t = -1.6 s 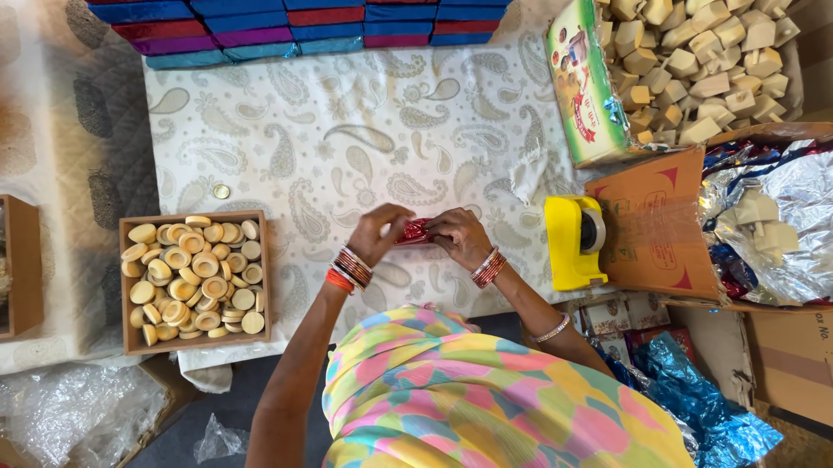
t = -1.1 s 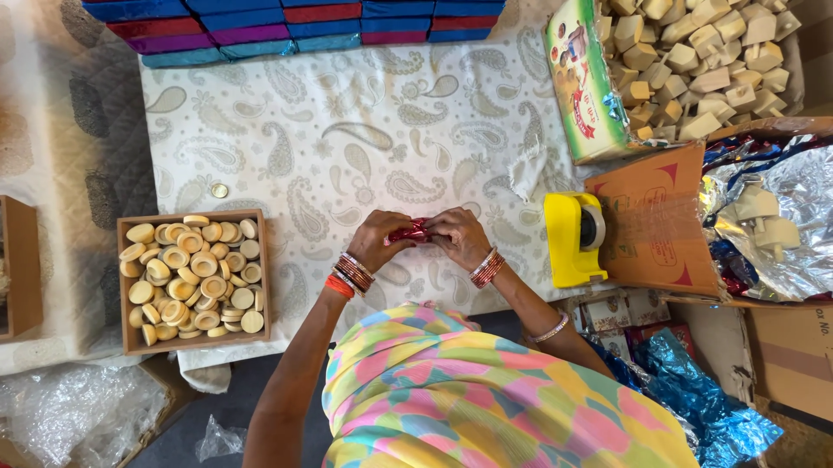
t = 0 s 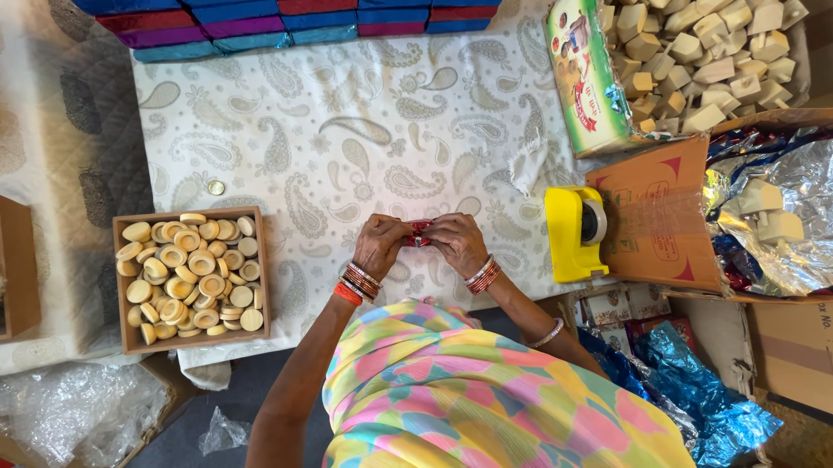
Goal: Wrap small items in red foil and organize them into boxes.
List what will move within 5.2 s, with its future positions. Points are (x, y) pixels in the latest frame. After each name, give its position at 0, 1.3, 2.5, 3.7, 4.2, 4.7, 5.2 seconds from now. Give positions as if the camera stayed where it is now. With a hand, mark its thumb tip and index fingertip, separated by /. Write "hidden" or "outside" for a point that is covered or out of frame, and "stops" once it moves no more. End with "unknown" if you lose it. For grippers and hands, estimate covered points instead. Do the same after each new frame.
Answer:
red foil-wrapped box: (416, 234) (422, 234) (421, 237) (416, 251) (416, 255) stops
left hand: (402, 238)/(409, 231) (409, 234)/(409, 215) (409, 234)/(408, 221) (408, 249)/(406, 240) (395, 245)/(382, 249) (413, 274)/(407, 257) (416, 281)/(406, 264)
right hand: (430, 244)/(425, 236) (429, 235)/(428, 212) (429, 237)/(440, 203) (418, 234)/(421, 232) (422, 259)/(428, 253) (425, 271)/(429, 264) (454, 258)/(473, 236)

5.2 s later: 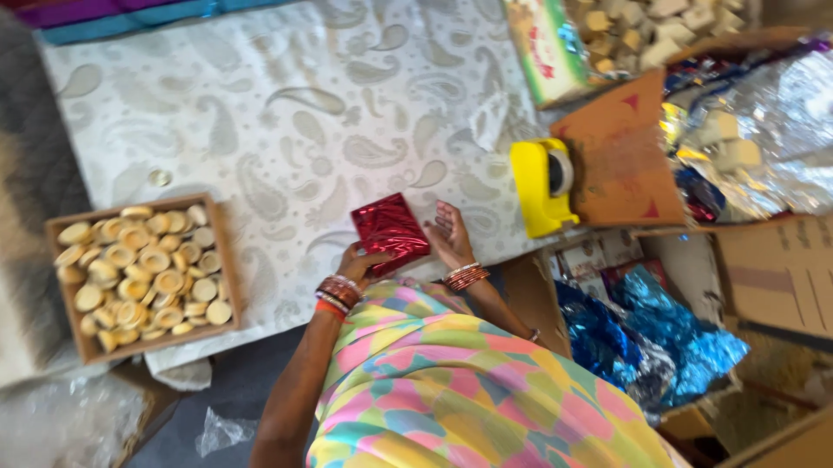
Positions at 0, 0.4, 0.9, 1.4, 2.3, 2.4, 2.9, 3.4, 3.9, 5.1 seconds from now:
red foil-wrapped box: (389, 233) (386, 216) (381, 208) (381, 208) (381, 209) (382, 209) (379, 211) (381, 211) (381, 210) (388, 211)
left hand: (387, 256)/(376, 240) (390, 243)/(365, 226) (386, 236)/(358, 218) (387, 234)/(358, 219) (387, 237)/(359, 221) (388, 237)/(360, 221) (388, 238)/(361, 223) (389, 238)/(363, 224) (389, 237)/(363, 224) (396, 238)/(381, 228)
right hand: (423, 227)/(439, 202) (576, 219)/(577, 211) (573, 220)/(566, 213) (564, 221)/(567, 210) (564, 237)/(569, 229) (563, 236)/(567, 228) (557, 230)/(569, 227) (561, 232)/(564, 227) (558, 232)/(555, 227) (415, 243)/(410, 239)

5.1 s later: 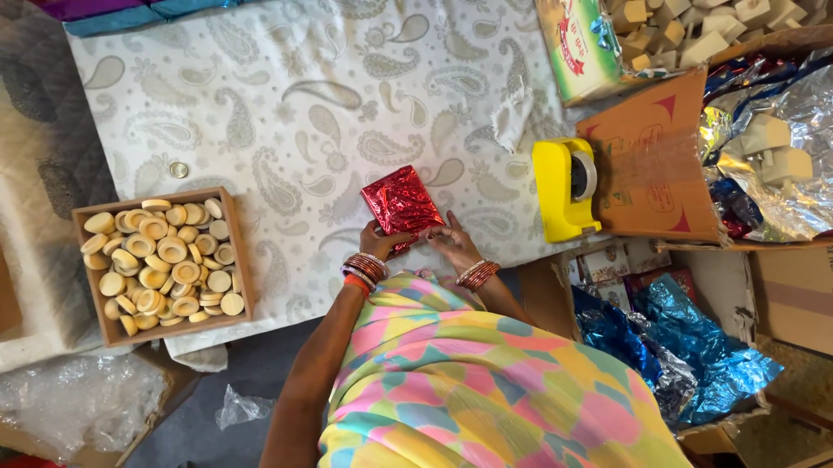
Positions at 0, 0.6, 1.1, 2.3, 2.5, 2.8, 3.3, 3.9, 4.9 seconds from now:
left hand: (408, 233)/(394, 222) (408, 236)/(393, 221) (408, 236)/(394, 221) (409, 237)/(396, 221) (407, 238)/(395, 222) (406, 238)/(396, 223) (403, 239)/(390, 220) (402, 232)/(379, 215) (370, 214)/(373, 208)
right hand: (427, 240)/(422, 234) (425, 236)/(420, 230) (425, 236)/(419, 230) (420, 238)/(422, 227) (418, 235)/(444, 199) (416, 230)/(444, 190) (410, 226)/(433, 185) (404, 253)/(407, 209) (431, 203)/(430, 195)

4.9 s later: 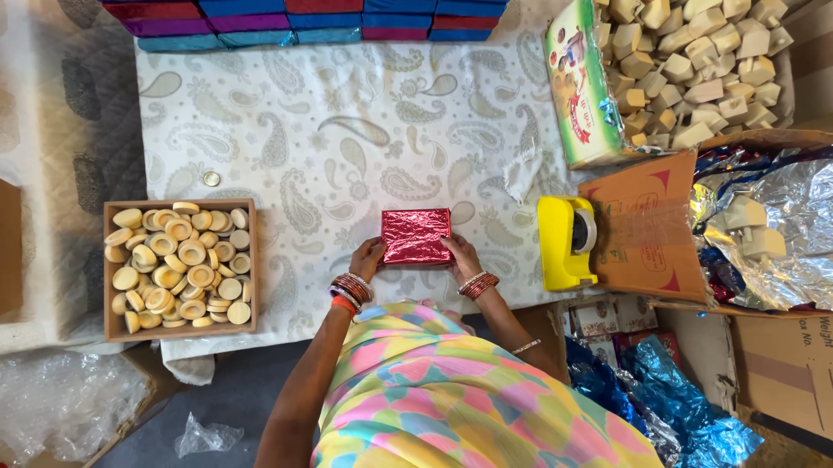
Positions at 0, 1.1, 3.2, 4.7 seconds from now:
red foil-wrapped box: (416, 235) (418, 229) outside outside
left hand: (382, 242)/(385, 238) (378, 236)/(364, 218) (361, 217)/(337, 207) (357, 218)/(332, 206)
right hand: (443, 239)/(441, 232) (438, 243)/(463, 219) outside (441, 21)/outside

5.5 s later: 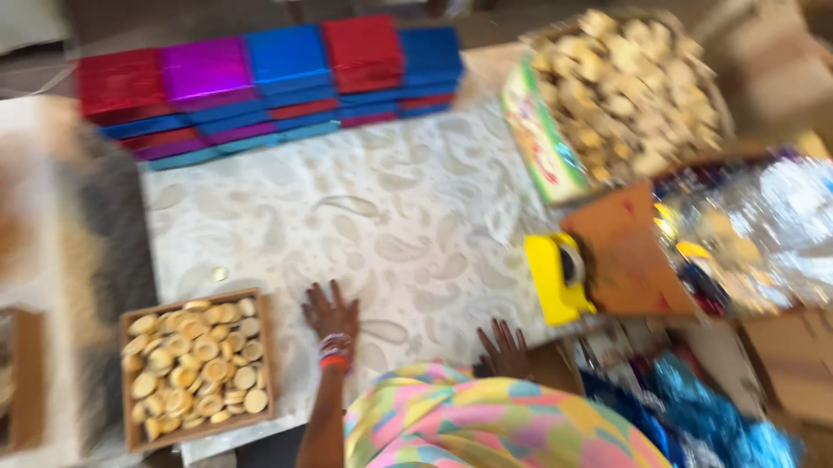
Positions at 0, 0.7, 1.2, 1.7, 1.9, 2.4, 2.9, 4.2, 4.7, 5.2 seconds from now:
white cloth: (505, 218) (505, 218) (505, 218) (505, 218) (505, 218) (505, 218) (505, 218) (505, 218) (512, 214) (484, 242)
wooden spinning top: hidden hidden hidden hidden hidden hidden (450, 248) (429, 283) stops
left hand: (355, 301)/(331, 281) (363, 338)/(348, 304) (381, 328)/(350, 279) (377, 337)/(349, 284) (379, 336)/(351, 284) (381, 336)/(354, 285) (387, 337)/(356, 287) (387, 343)/(357, 293) (386, 345)/(358, 294) (395, 302)/(372, 287)
right hand: (482, 358)/(479, 329) (558, 203)/(555, 192) (571, 99)/(595, 70) (570, 127)/(585, 100) (580, 120)/(583, 104) (586, 118)/(596, 98) (455, 259)/(449, 241) (488, 235)/(517, 210) (507, 224)/(512, 221) (515, 242)/(499, 234)

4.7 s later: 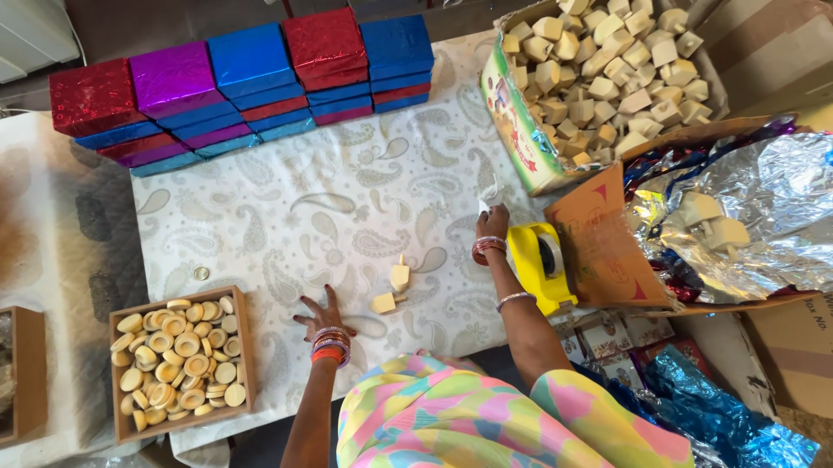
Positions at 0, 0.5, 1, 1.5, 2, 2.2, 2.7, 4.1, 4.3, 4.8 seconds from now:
white cloth: (491, 198) (452, 229) (406, 283) (340, 287) (335, 277) (324, 275) (294, 280) (351, 239) (339, 222) (342, 235)
wooden spinning top: (400, 274) (400, 274) (400, 274) (400, 274) (400, 274) (400, 274) (392, 272) (371, 215) (362, 226) (371, 225)
left hand: (357, 334)/(328, 284) (364, 291)/(343, 276) (387, 283)/(397, 278) (317, 291)/(333, 280) (313, 280)/(327, 271) (302, 276)/(316, 268) (265, 282)/(287, 270) (361, 249)/(383, 230) (341, 238)/(373, 232) (352, 244)/(379, 233)
right hand: (485, 208)/(491, 205) (484, 227)/(467, 220) (439, 272)/(441, 267) (432, 392)/(405, 381) (372, 365)/(351, 341) (336, 359)/(316, 331) (390, 261)/(385, 236) (366, 234)/(374, 199) (358, 264)/(360, 227) (364, 265)/(371, 227)

